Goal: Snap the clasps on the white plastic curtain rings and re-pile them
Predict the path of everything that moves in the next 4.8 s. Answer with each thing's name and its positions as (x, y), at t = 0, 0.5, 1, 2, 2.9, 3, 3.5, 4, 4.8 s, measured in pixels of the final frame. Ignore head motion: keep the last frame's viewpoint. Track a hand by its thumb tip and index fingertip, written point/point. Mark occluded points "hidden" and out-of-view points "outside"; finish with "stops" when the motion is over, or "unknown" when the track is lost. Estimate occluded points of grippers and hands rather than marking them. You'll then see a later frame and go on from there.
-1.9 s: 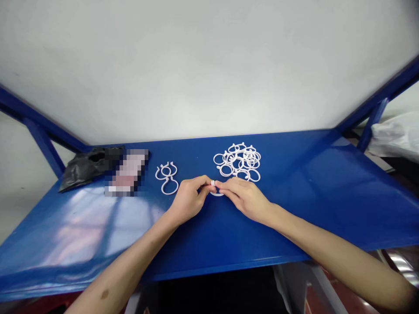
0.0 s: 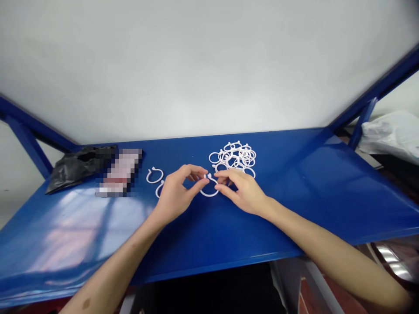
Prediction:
white plastic curtain ring: (209, 186) (213, 188) (218, 181) hidden hidden hidden hidden hidden hidden
white plastic curtain ring: (162, 190) (162, 190) (168, 189) (175, 188) (211, 190) (212, 190) (215, 181) (225, 150) hidden
white plastic curtain ring: (155, 175) (155, 175) (155, 175) (155, 175) (155, 175) (155, 175) (155, 175) (155, 174) (204, 185)
left hand: (207, 179)/(205, 173) (210, 185)/(212, 190) (201, 176)/(205, 172) (176, 180)/(176, 182) (209, 184)/(212, 193) (208, 185)/(211, 194) (200, 174)/(201, 173) (151, 171)/(156, 169) (207, 180)/(205, 175)
right hand: (216, 186)/(214, 177) (218, 188)/(216, 192) (220, 177)/(219, 178) (221, 178)/(220, 178) (218, 189)/(214, 189) (219, 189)/(214, 190) (222, 175)/(218, 174) (227, 145)/(224, 147) (209, 190)/(213, 182)

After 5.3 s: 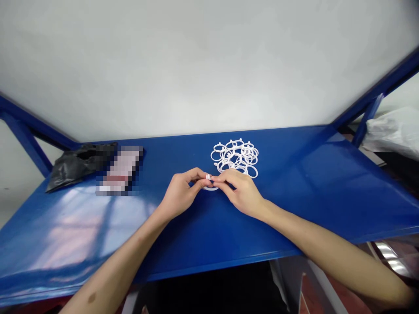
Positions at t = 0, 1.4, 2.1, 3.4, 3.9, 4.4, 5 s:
left hand: (210, 179)/(210, 182) (197, 171)/(196, 163) (195, 172)/(194, 164) (196, 173)/(196, 164) (198, 174)/(199, 166) (198, 175)/(199, 166) (204, 176)/(209, 166)
right hand: (215, 183)/(212, 185) (252, 147)/(251, 145) (245, 151)/(246, 145) (237, 160)/(237, 141) (239, 188)/(232, 186) (240, 183)/(237, 184) (226, 182)/(226, 182)

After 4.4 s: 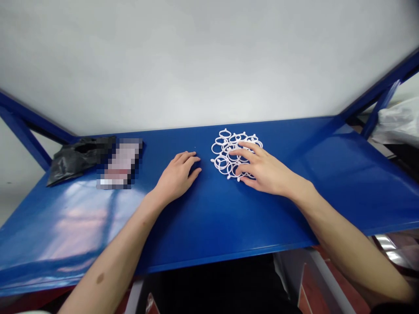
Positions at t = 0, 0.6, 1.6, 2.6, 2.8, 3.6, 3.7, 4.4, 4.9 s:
pair of white curtain rings: hidden (222, 169) (213, 175) (214, 175) (214, 174) (214, 171) (215, 171) (171, 153) (171, 153)
left hand: (199, 168)/(200, 160) (206, 169)/(210, 160) (210, 170)/(214, 176) (211, 166)/(209, 181) (213, 167)/(212, 179) (218, 175)/(212, 184) (215, 172)/(211, 181) (207, 171)/(211, 168) (211, 176)/(214, 169)
right hand: (243, 176)/(240, 178) (229, 175)/(229, 176) (217, 181)/(215, 179) (222, 180)/(216, 182) (223, 180)/(213, 182) (225, 174)/(225, 178) (224, 174)/(219, 173) (226, 170)/(224, 171) (225, 166)/(223, 165)

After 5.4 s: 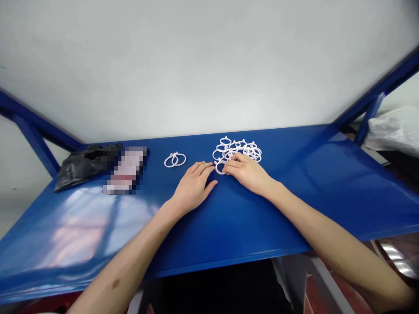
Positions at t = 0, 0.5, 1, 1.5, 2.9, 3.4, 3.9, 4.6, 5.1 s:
small bunch of white curtain rings: (222, 167) (216, 175) (218, 174) (207, 164) hidden (172, 164) stops
small bunch of white curtain rings: hidden hidden hidden hidden (218, 155) (211, 179) (211, 185) (210, 180) (216, 175)
left hand: (215, 180)/(215, 168) (214, 183)/(214, 189) (213, 179)/(213, 189) (201, 170)/(208, 168) (189, 163)/(190, 160) (203, 172)/(212, 161) (203, 172)/(211, 175) (207, 168)/(208, 172) (215, 189)/(217, 190)
right hand: (226, 171)/(224, 173) (222, 182)/(220, 183) (220, 180)/(222, 184) (220, 172)/(213, 162) (216, 160)/(217, 159) (217, 188)/(210, 190) (218, 190)/(214, 192) (214, 188)/(208, 188) (221, 183)/(217, 185)

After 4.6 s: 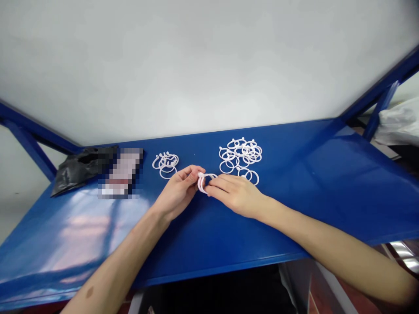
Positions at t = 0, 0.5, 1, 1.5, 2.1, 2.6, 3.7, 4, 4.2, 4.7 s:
small bunch of white curtain rings: (207, 182) (214, 177) (213, 180) (193, 164) hidden hidden hidden hidden hidden hidden
small bunch of white curtain rings: hidden hidden hidden hidden (249, 176) (246, 174) (220, 175) (215, 180) stops
left hand: (202, 170)/(204, 174) (212, 192)/(215, 193) (208, 187)/(206, 198) (186, 173)/(198, 169) (179, 163)/(179, 161) (202, 176)/(202, 172) (213, 186)/(216, 186) (216, 190)/(212, 196) stops
right hand: (210, 191)/(205, 190) (219, 185)/(215, 187) (217, 186)/(214, 189) (221, 175)/(212, 164) (258, 182)/(257, 185) (248, 180)/(248, 181) (223, 183)/(223, 185) (219, 189)/(220, 193) (224, 188)/(221, 191) (221, 185)/(221, 187)

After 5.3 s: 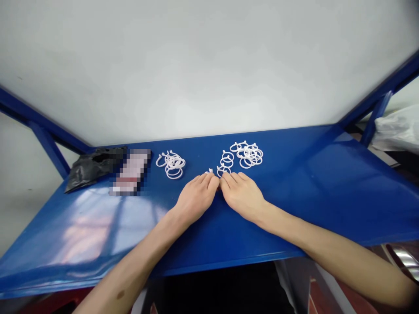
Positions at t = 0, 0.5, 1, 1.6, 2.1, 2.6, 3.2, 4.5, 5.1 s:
small bunch of white curtain rings: (211, 176) (176, 157) hidden hidden hidden hidden hidden hidden hidden
small bunch of white curtain rings: (225, 171) (225, 171) (222, 171) (221, 172) (219, 172) (225, 156) (227, 163) (213, 174) (189, 157)
left hand: (214, 182)/(214, 191) (180, 160)/(182, 160) (186, 165)/(191, 159) (185, 166)/(183, 157) (191, 173)/(189, 158) (195, 171)/(195, 155) (180, 166)/(176, 154) (213, 180)/(216, 182) (190, 161)/(194, 156)
right hand: (224, 182)/(224, 186) (224, 179)/(227, 163) (225, 178)/(224, 167) (227, 175)/(221, 168) (221, 179)/(219, 178) (227, 161)/(227, 162) (228, 168)/(230, 170) (221, 182)/(219, 185) (250, 152)/(248, 146)

